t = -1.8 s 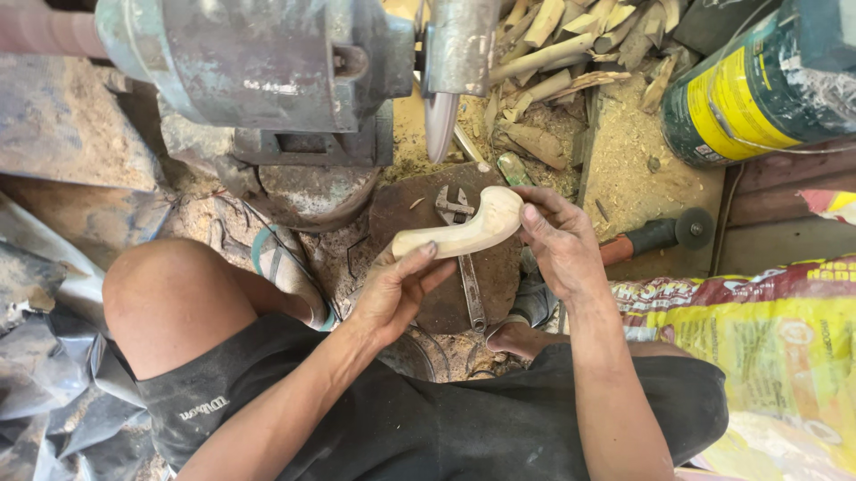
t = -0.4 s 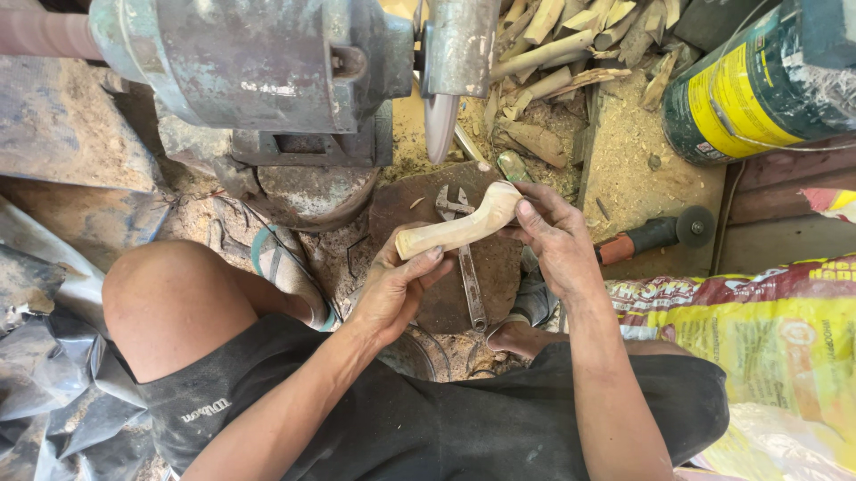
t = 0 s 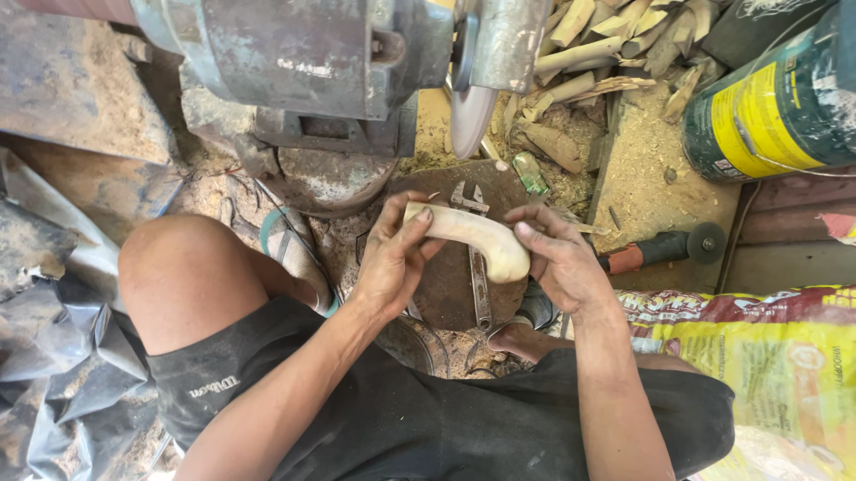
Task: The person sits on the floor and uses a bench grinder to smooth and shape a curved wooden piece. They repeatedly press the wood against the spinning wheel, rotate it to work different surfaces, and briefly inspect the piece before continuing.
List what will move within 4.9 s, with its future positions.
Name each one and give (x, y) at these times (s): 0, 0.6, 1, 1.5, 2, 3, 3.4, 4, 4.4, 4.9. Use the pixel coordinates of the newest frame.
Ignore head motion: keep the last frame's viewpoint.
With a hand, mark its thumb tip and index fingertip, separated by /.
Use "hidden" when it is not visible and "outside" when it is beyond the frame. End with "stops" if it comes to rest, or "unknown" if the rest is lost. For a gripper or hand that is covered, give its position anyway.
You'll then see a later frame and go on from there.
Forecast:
curved pale wooden handle: (475, 232) (467, 241) (495, 211) (507, 176) (503, 156) (488, 164) (478, 174) (491, 178) (513, 171) (515, 137)
left hand: (422, 214)/(422, 202) (435, 203)/(438, 187) (477, 264)/(473, 241) (477, 212)/(481, 200) (472, 177)/(482, 171) (458, 181)/(469, 177) (447, 195)/(459, 189) (456, 225)/(444, 187) (475, 217)/(466, 191) (477, 185)/(479, 178)
right hand: (524, 222)/(509, 216) (489, 255)/(470, 241) (509, 226)/(498, 210) (530, 175)/(512, 153) (523, 133)/(508, 116) (509, 139)/(502, 116) (499, 158)/(493, 139) (503, 193)/(491, 163) (508, 193)/(506, 158) (511, 158)/(529, 122)

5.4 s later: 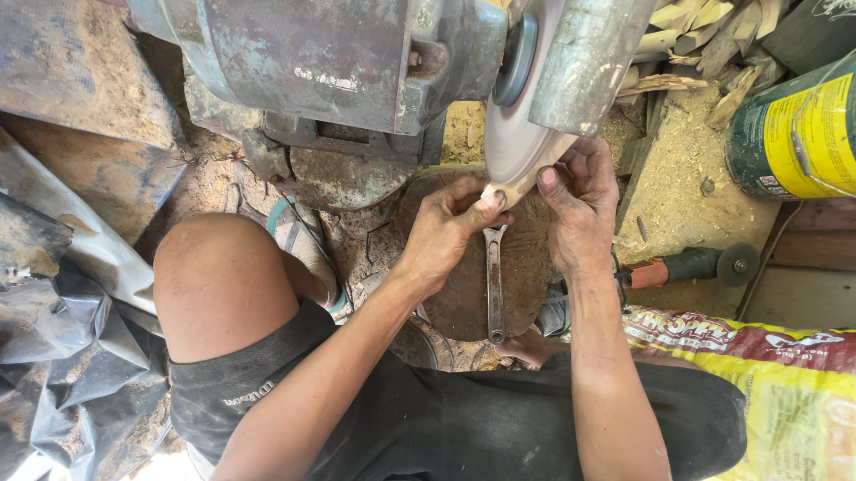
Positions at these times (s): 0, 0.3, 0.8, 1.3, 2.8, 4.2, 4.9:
curved pale wooden handle: (538, 163) (530, 169) (510, 187) (493, 193) (512, 210) (530, 215) (543, 206)
left hand: (498, 196)/(506, 190) (494, 200)/(499, 191) (482, 201)/(484, 196) (472, 206)/(474, 199) (501, 273)/(491, 231) (500, 272)/(508, 237) (518, 276)/(517, 238)
right hand: (541, 171)/(560, 137) (534, 176)/(554, 142) (521, 180)/(539, 155) (512, 186)/(529, 162) (529, 228)/(514, 180) (557, 210)/(543, 180) (575, 211)/(571, 177)

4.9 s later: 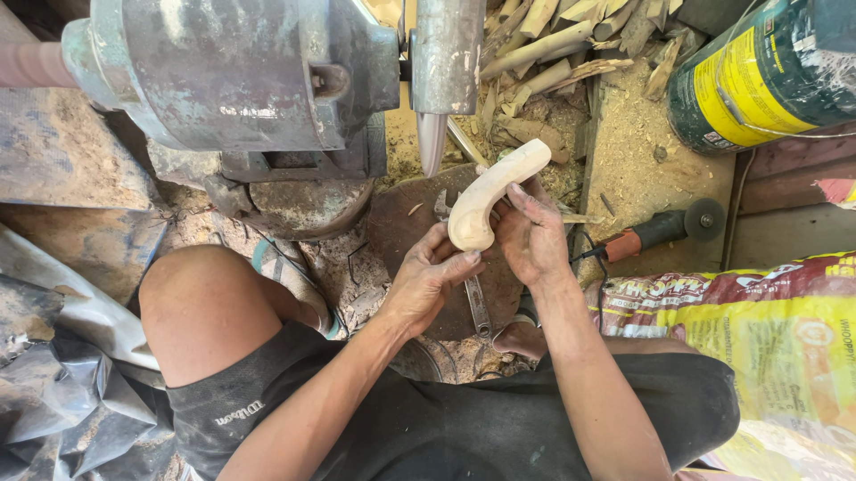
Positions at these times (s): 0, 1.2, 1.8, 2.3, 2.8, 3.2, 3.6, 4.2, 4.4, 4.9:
curved pale wooden handle: (487, 190) (496, 197) (477, 169) (468, 135) (456, 163) (456, 164) (462, 154) (492, 136) (487, 134) (473, 133)
left hand: (474, 256)/(472, 225) (483, 262)/(476, 228) (477, 230)/(481, 217) (469, 202)/(477, 191) (467, 198)/(475, 188) (466, 194)/(475, 183) (463, 188)/(472, 185) (482, 199)/(483, 187) (476, 198)/(482, 187) (469, 192)/(480, 188)
right hand: (516, 188)/(510, 160) (521, 179)/(485, 175) (487, 190)/(475, 161) (471, 150)/(464, 130) (459, 144)/(452, 129) (461, 141)/(456, 123) (468, 137)/(466, 122) (497, 152)/(498, 126) (487, 146)/(487, 125) (473, 140)/(471, 124)

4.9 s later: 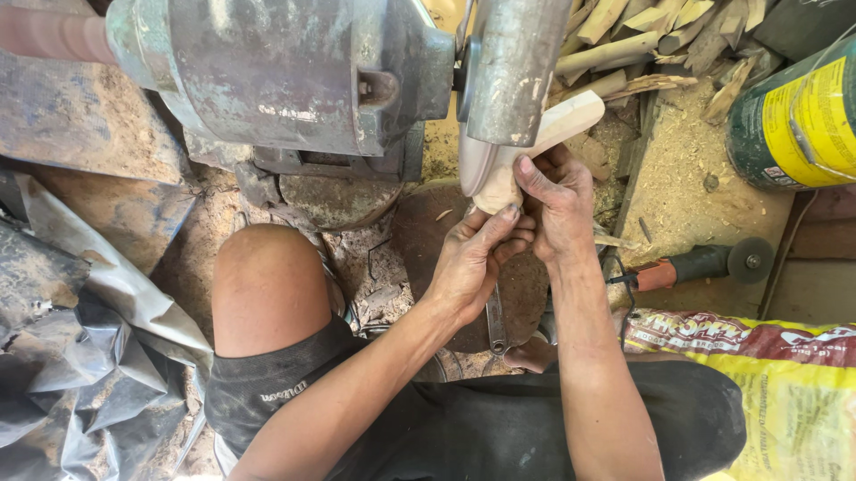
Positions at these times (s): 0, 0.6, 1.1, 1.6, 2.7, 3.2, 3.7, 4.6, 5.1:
curved pale wooden handle: (522, 150) (542, 147) (542, 148) (527, 131) (499, 189) (497, 184) (496, 190) (540, 128) (551, 150)
left hand: (508, 212)/(520, 207) (503, 203)/(512, 209) (502, 206)/(511, 209) (506, 207)/(516, 208) (516, 219)/(533, 233) (508, 209)/(522, 223) (516, 221)/(532, 232) (507, 204)/(510, 216) (500, 202)/(499, 216)
right hand: (522, 159)/(520, 139) (535, 159)/(534, 149) (531, 158)/(531, 148) (515, 154)/(509, 128) (509, 166)/(495, 153) (513, 160)/(495, 144) (508, 165)/(493, 151) (528, 152)/(517, 134) (543, 162)/(533, 146)

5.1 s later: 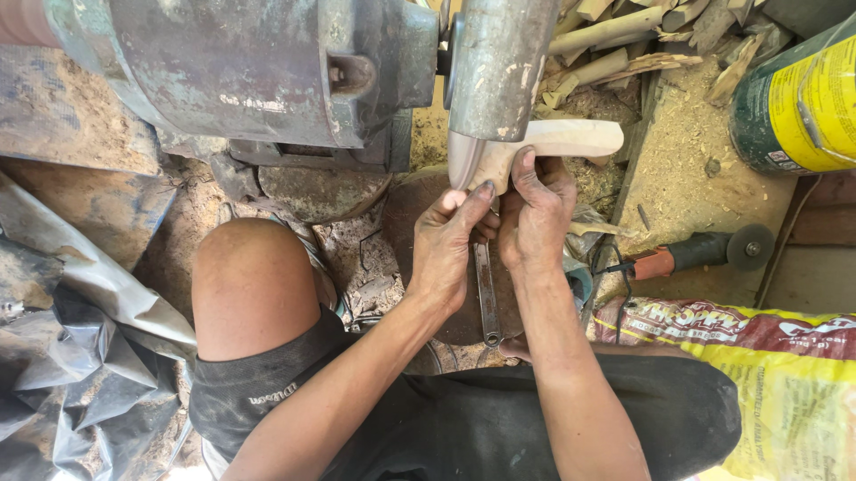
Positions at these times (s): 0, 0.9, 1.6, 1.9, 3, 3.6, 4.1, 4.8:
curved pale wooden handle: (540, 139) (521, 264) (477, 293) (471, 296) (489, 255) (477, 224) (474, 205) (474, 183)
left hand: (486, 195)/(486, 210) (462, 250)/(484, 222) (451, 257)/(467, 244) (447, 258)/(470, 247) (485, 321)/(485, 261) (489, 279)/(489, 234) (493, 275)/(490, 224) (477, 224)/(489, 200)
right hand: (531, 152)/(522, 135) (530, 285)/(528, 254) (469, 341)/(482, 284) (463, 343)/(473, 280) (491, 287)/(496, 250) (490, 217)/(492, 145) (486, 177)/(487, 128) (496, 127)/(495, 97)

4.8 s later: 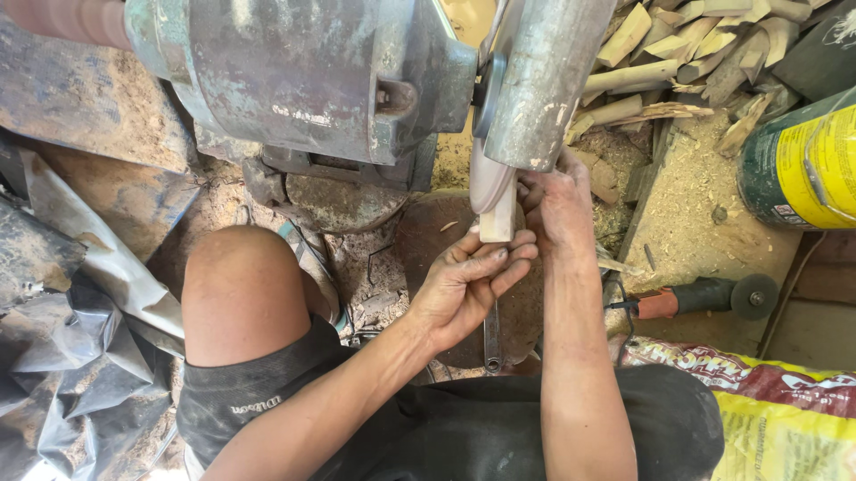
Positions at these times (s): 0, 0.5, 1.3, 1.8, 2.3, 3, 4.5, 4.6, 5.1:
curved pale wooden handle: (499, 211) (504, 208) (567, 211) (519, 290) (529, 264) (495, 255) (500, 221) (502, 220) (507, 214)
left hand: (500, 251)/(512, 229) (505, 237)/(516, 215) (517, 287)/(526, 253) (494, 283)/(497, 256) (521, 343)/(508, 278) (500, 326)/(505, 286) (510, 267)/(511, 240) (511, 264)/(512, 238) (510, 246)/(510, 221)
right hand: (524, 161)/(524, 134) (538, 136)/(525, 137) (602, 205)/(567, 179) (536, 302)/(535, 256) (550, 260)/(557, 205) (509, 231)/(509, 180) (527, 165)/(526, 144) (532, 151)/(530, 136) (547, 133)/(531, 134)

